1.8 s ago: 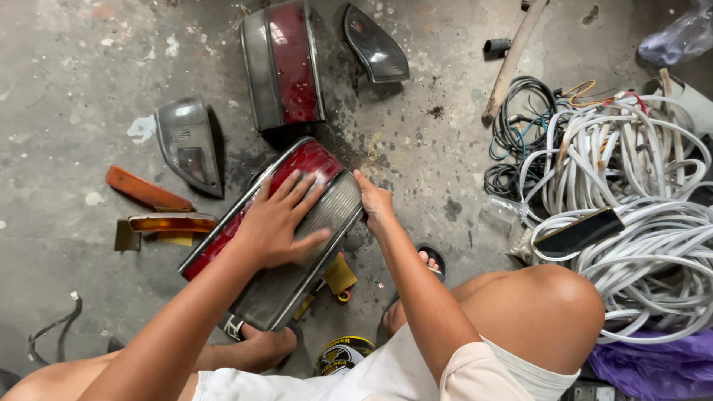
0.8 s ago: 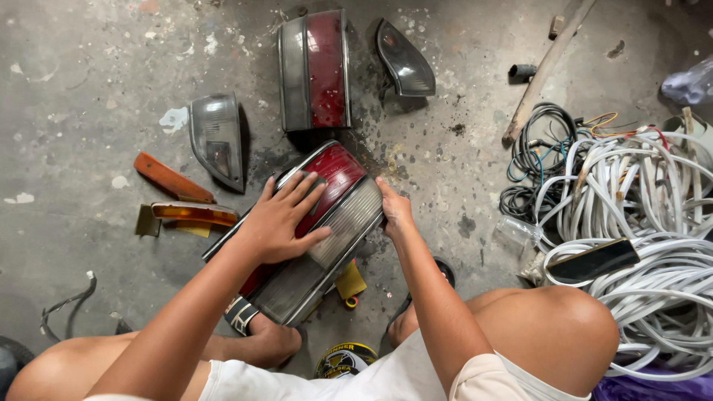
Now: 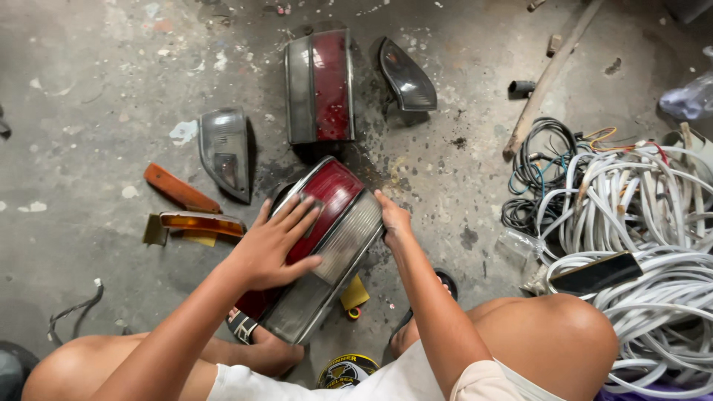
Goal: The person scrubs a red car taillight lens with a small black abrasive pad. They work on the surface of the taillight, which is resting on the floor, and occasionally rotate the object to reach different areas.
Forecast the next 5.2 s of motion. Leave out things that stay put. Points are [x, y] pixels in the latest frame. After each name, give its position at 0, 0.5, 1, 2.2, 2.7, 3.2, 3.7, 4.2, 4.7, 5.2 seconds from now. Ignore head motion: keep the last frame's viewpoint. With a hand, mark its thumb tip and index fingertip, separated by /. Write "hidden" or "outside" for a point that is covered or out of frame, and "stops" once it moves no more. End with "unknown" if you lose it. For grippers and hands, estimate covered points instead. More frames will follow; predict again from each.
long red and clear taillight: [308, 247] [305, 244] [304, 253] [308, 256] [304, 249] [317, 243] [305, 255] [294, 263] [291, 263] [288, 261]
small black abrasive pad: [311, 208] [313, 199] hidden hidden [296, 232] [286, 253] [279, 251] [281, 254] [274, 251] [301, 251]
left hand: [325, 262]/[321, 210] [323, 249]/[326, 200] [355, 196]/[352, 163] [364, 196]/[349, 166] [318, 288]/[309, 235] [271, 259]/[258, 232] [264, 249]/[259, 235] [231, 274]/[226, 260] [251, 259]/[239, 234] [276, 248]/[278, 236]
right hand: [372, 189]/[375, 204] [375, 186]/[375, 202] [375, 187]/[373, 202] [372, 188]/[373, 203] [364, 186]/[375, 200] [365, 192]/[376, 185] [282, 264]/[291, 243] [285, 265]/[289, 233] [286, 265]/[284, 251] [320, 222]/[313, 233]

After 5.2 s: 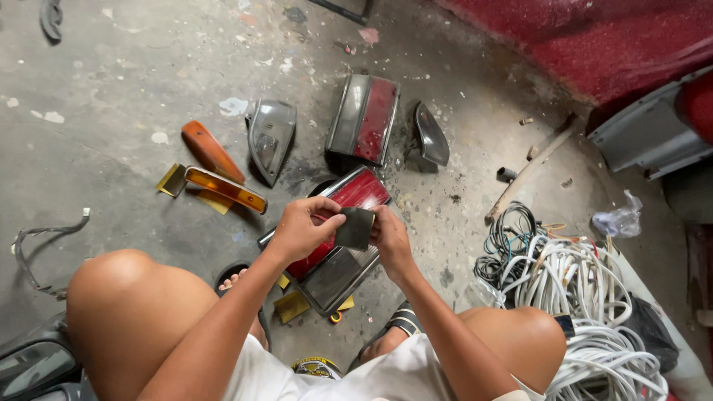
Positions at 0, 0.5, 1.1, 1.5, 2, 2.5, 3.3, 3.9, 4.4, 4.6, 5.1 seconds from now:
small black abrasive pad: [354, 228] [369, 226] [370, 225] [376, 233] [377, 227] [383, 216] hidden hidden [413, 217] [416, 227] [434, 241]
left hand: [340, 217]/[340, 210] [358, 226]/[355, 219] [362, 229]/[356, 218] [362, 231]/[359, 219] [294, 212]/[285, 199] [314, 225]/[293, 251] [301, 245]/[296, 242] [303, 251]/[295, 246] [295, 254]/[292, 248] [296, 248]/[295, 243] [300, 242]/[301, 240]
right hand: [376, 210]/[364, 218] [368, 218]/[373, 212] [363, 218]/[368, 218] [378, 223]/[377, 219] [363, 217]/[378, 229] [368, 206]/[380, 224] [364, 211]/[374, 228] [360, 214]/[370, 229] [427, 187]/[424, 213] [419, 192]/[417, 217] [430, 202]/[423, 230]

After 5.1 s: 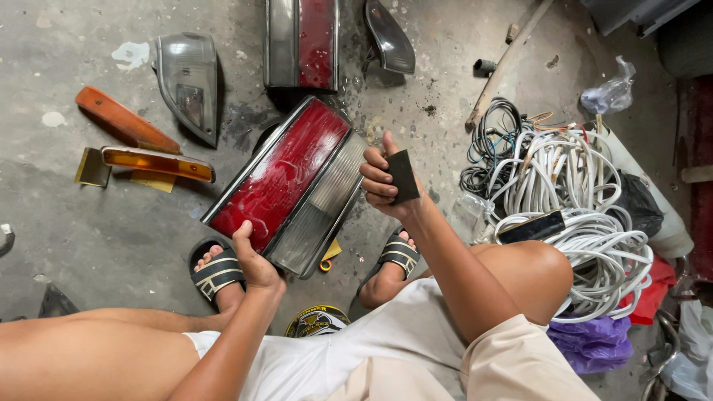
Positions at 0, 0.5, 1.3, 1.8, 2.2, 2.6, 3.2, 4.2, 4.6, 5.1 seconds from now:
small black abrasive pad: [402, 177] [344, 177] [332, 202] [334, 188] [312, 227] [324, 196] [298, 249] [294, 256] [323, 216] [325, 213]
left hand: [246, 215]/[251, 208] [250, 218]/[250, 211] [248, 211]/[244, 210] [246, 208]/[247, 210] [256, 212]/[251, 211] [252, 210]/[251, 210] [245, 209]/[247, 204] [251, 210]/[255, 207] [261, 211]/[259, 210] [258, 212]/[259, 210]
right hand: [390, 130]/[387, 167] [317, 175]/[336, 172] [309, 205]/[319, 201] [311, 206]/[317, 208] [297, 218]/[311, 223] [299, 199]/[317, 210] [285, 229]/[301, 238] [275, 244]/[285, 247] [293, 221]/[308, 231] [303, 212]/[313, 226]

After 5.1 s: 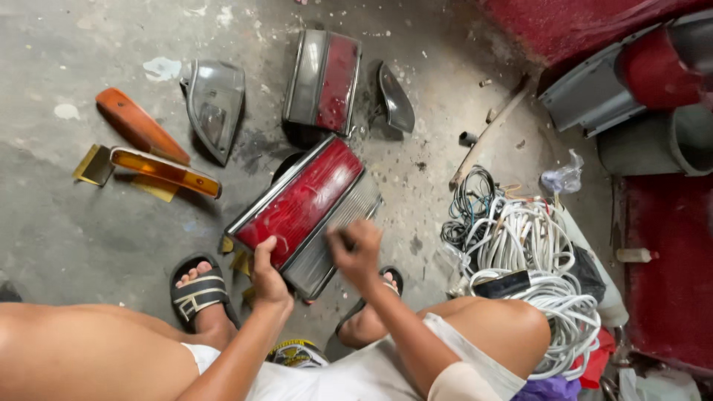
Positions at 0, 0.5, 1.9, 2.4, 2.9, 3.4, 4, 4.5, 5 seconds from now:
long red and clear taillight: [305, 216] [308, 209] [312, 210] [317, 206] [307, 211] [309, 207] [305, 213] [308, 208] [308, 208]
small black abrasive pad: [345, 238] [354, 227] [318, 276] [325, 268] [316, 261] [313, 263] [338, 251] [341, 248] [338, 244]
right hand: [326, 234]/[332, 248] [331, 227]/[341, 239] [319, 244]/[328, 257] [301, 258]/[316, 268] [307, 246]/[318, 253] [298, 254]/[314, 264] [322, 241]/[330, 249] [327, 238]/[335, 249] [326, 230]/[339, 243]

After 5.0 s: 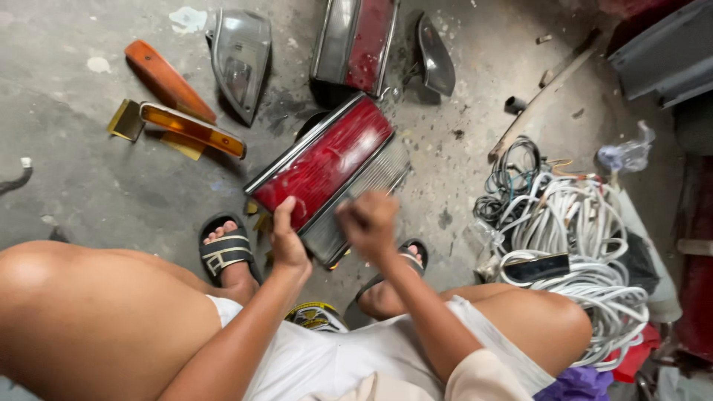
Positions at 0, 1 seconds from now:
small black abrasive pad: [356, 217] [325, 246]
right hand: [344, 202]/[357, 215] [321, 214]/[330, 231]

